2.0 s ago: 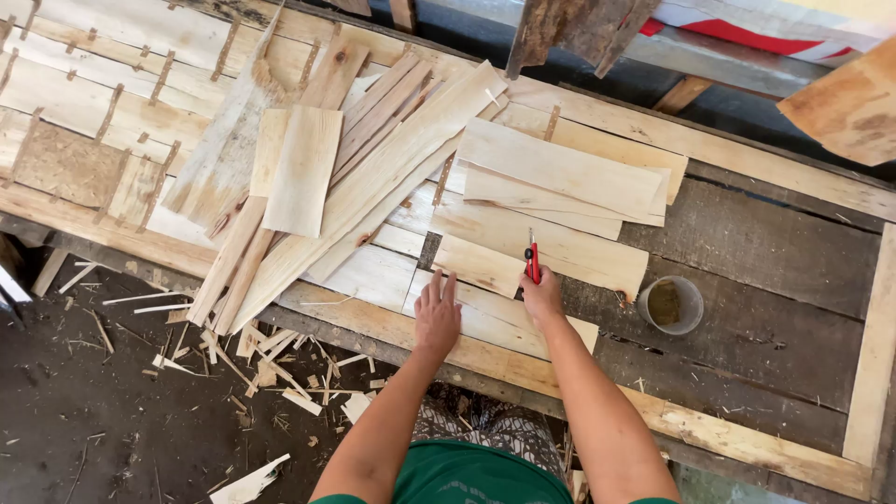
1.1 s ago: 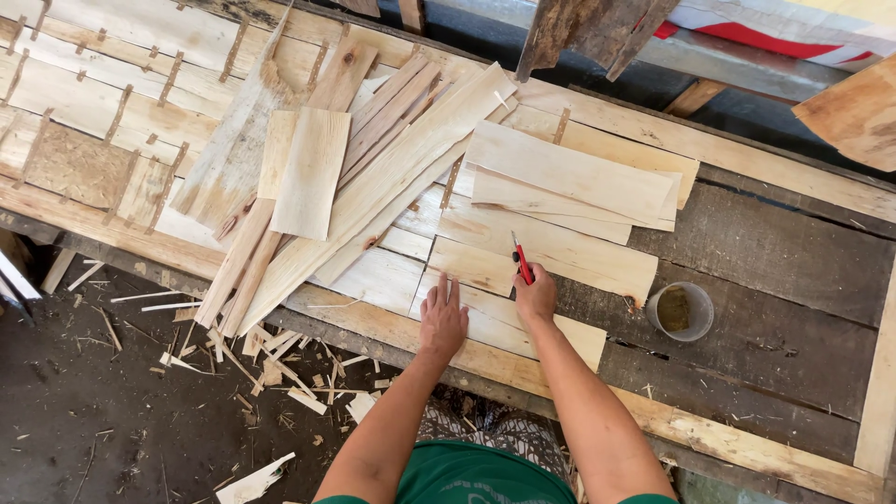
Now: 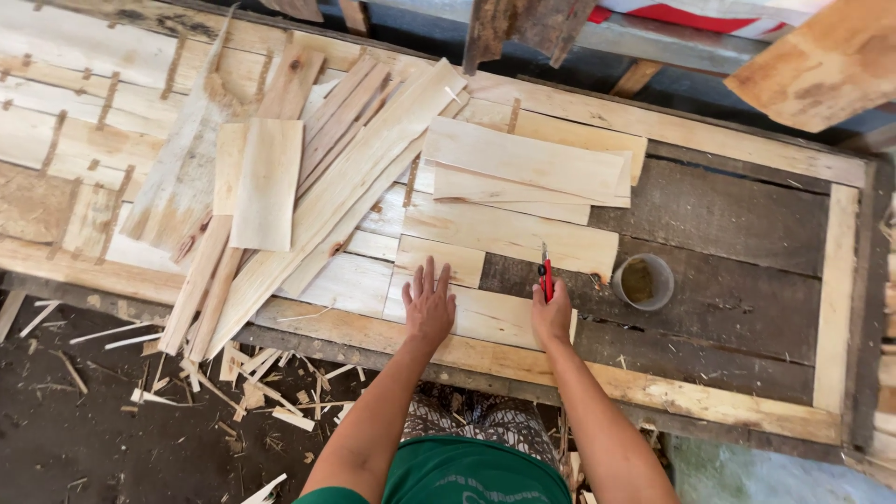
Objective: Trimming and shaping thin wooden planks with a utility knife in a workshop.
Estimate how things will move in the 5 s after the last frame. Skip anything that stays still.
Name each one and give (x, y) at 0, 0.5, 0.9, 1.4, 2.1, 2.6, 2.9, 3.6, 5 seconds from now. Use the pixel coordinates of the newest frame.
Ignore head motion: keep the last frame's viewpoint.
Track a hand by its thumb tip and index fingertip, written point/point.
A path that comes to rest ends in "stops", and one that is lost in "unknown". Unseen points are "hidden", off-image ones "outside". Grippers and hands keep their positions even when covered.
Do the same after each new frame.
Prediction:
red utility knife: (546, 276) (566, 315) (587, 334) (652, 344) (704, 309) (737, 339) (652, 313) (616, 261) (613, 271)
clear plastic cup with brown contents: (643, 281) (643, 281) (643, 281) (643, 281) (661, 287) (700, 291) stops
left hand: (453, 297)/(445, 264) (461, 293)/(464, 263) (462, 297)/(464, 266) (491, 300)/(489, 268) (571, 291)/(572, 261) (586, 260)/(585, 230) stops
right hand: (536, 284)/(544, 283) (556, 318)/(563, 316) (577, 335)/(585, 335) (639, 338)/(642, 345) (675, 310)/(682, 313) (719, 332)/(716, 338) (644, 322)/(640, 315) (605, 284)/(629, 250) (604, 291)/(624, 255)

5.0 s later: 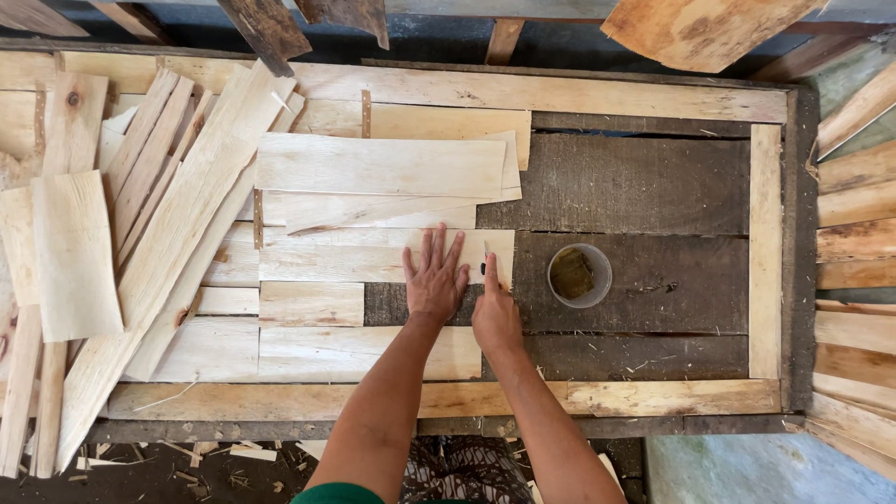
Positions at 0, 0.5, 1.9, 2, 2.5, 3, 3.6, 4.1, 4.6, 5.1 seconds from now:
red utility knife: (489, 273) (489, 298) (489, 264) (489, 263) (488, 281) (491, 312) (492, 264) (489, 264) (488, 264) (486, 270)
right hand: (483, 296)/(496, 253) (483, 327)/(497, 282) (483, 283)/(499, 244) (483, 281)/(498, 242) (483, 302)/(497, 260) (482, 337)/(498, 295) (487, 282)/(500, 242) (480, 285)/(500, 247) (481, 283)/(499, 246) (480, 293)/(495, 253)

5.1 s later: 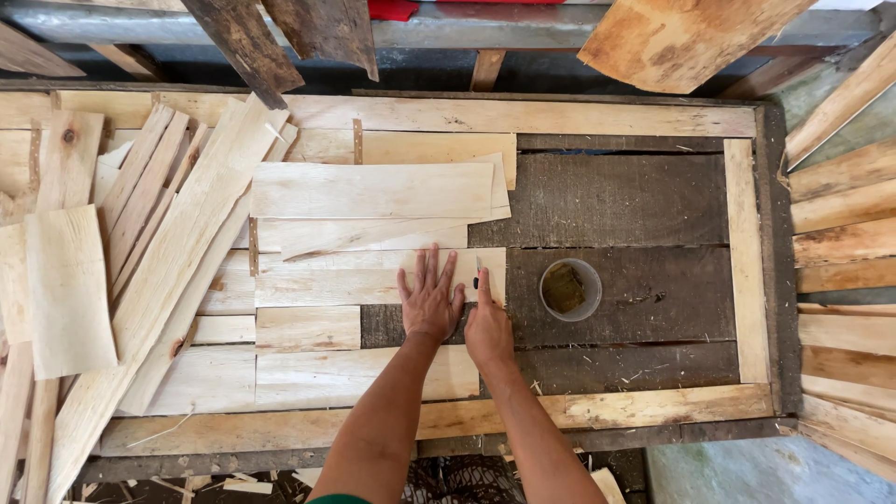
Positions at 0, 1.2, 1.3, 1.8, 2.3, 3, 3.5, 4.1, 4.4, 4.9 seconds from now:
red utility knife: (480, 286) (512, 318) (525, 305) (541, 291) (547, 310) stops
small veneer offcut: hidden hidden hidden hidden (491, 268) (490, 270) (488, 270) (501, 305) (500, 347) (501, 352)
right hand: (476, 308)/(489, 268) (509, 334)/(528, 309) (522, 321)/(528, 312) (528, 304)/(546, 285) (486, 271)/(510, 266) (487, 257)/(508, 247) (487, 246)/(503, 250) (503, 274)/(514, 269) (488, 309)/(499, 310) (496, 314)/(503, 309)

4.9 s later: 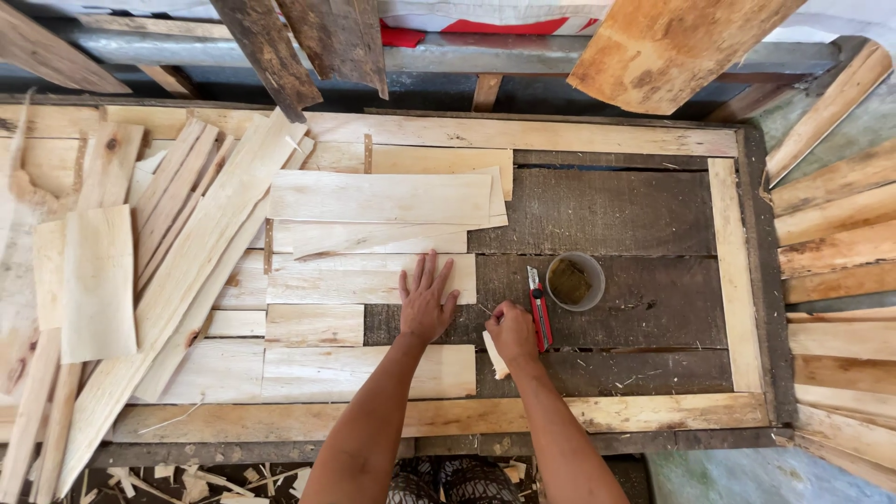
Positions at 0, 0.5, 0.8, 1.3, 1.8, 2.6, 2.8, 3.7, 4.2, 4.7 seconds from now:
red utility knife: (539, 311) (539, 311) (539, 311) (539, 311) (539, 311) (528, 298) (531, 313) (554, 288) (583, 298) (608, 289)
clear plastic cup with brown contents: (574, 281) (574, 281) (574, 281) (574, 281) (562, 283) (487, 328) stops
small veneer offcut: (496, 356) (486, 460) (453, 502) hidden hidden hidden hidden hidden hidden hidden
long pale veneer strip: (381, 197) (381, 197) (381, 197) (381, 197) (381, 197) (381, 197) (381, 197) (429, 221) (466, 247) (499, 238)
left hand: (456, 291)/(449, 258) (435, 348)/(429, 323) (437, 370)/(433, 347) (447, 370)/(448, 363) (476, 330)/(466, 334) (429, 256)/(417, 249) (415, 229)/(402, 233) (436, 219)/(443, 222) (477, 220)/(494, 208) (426, 243)/(426, 248)
right hand: (491, 319)/(497, 314) (456, 431)/(460, 427) (439, 485)/(436, 484) (497, 389)/(495, 382) (577, 288)/(592, 270) (518, 300)/(519, 293) (530, 297)/(546, 289) (546, 292)/(554, 287) (578, 271)/(575, 274) (606, 264)/(601, 257)

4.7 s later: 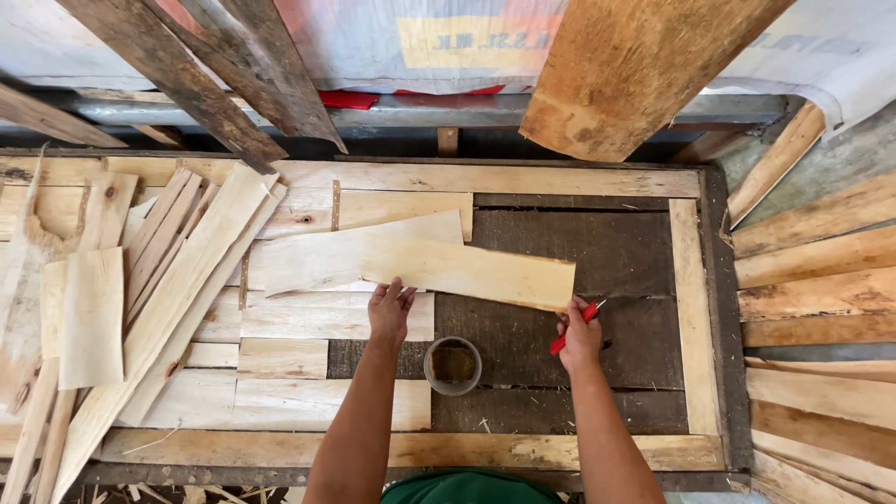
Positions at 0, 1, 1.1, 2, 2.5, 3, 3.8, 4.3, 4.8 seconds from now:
red utility knife: (577, 325) (473, 248) (475, 253) (521, 249) (531, 259) (565, 286) (603, 296) (578, 287) (585, 276)
long pale veneer strip: (469, 273) (462, 299) (462, 299) (480, 277) (487, 302) stops
wide cracked veneer sheet with wavy edge: (361, 252) (360, 249) (363, 250) (414, 202) (421, 204) (441, 266) (511, 220) (541, 232) (562, 228)
left hand: (397, 278)/(398, 283) (371, 299)/(360, 309) (374, 300)/(365, 308) (389, 283)/(374, 284) (384, 286)/(360, 277) (356, 270)/(326, 245) (411, 255)/(418, 250) (448, 254)/(452, 249) (467, 244)/(468, 237)
right hand: (574, 300)/(570, 292) (460, 249)/(465, 246) (459, 249)/(464, 250) (513, 230)/(513, 232) (523, 239)/(524, 241) (553, 270)/(553, 268) (603, 275)/(600, 271) (577, 264)/(573, 261) (581, 257)/(582, 260)

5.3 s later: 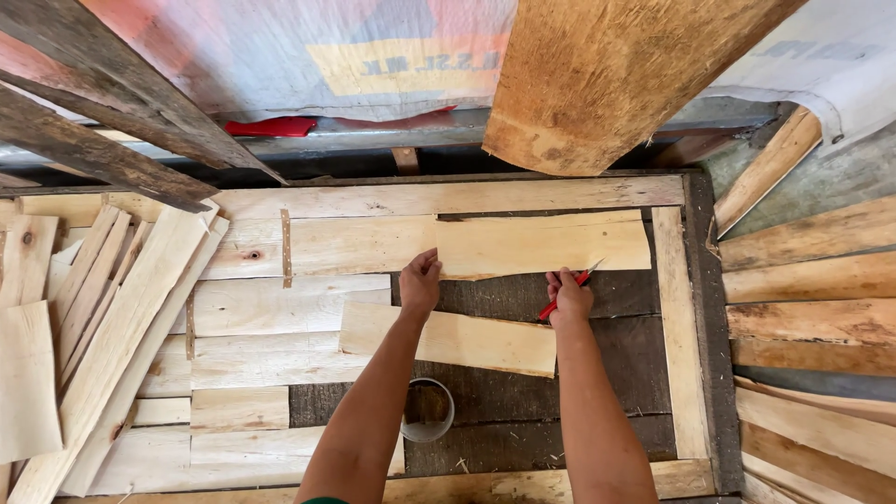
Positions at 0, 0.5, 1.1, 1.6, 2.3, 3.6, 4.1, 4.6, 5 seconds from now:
red utility knife: (570, 290) (574, 292) (579, 291) (574, 267) (495, 277) (488, 270) (510, 261) stops
left hand: (438, 262)/(434, 251) (442, 259)/(439, 249) (445, 257)/(441, 251) (440, 246)/(436, 220) (442, 242)/(441, 208) stops
right hand: (565, 268)/(567, 272) (569, 268)/(570, 271) (570, 266)/(571, 270) (565, 263)/(572, 261) (485, 283)/(484, 248) (491, 281)/(493, 258) (506, 271)/(516, 244) (493, 270)/(512, 242) (496, 266)/(513, 239)

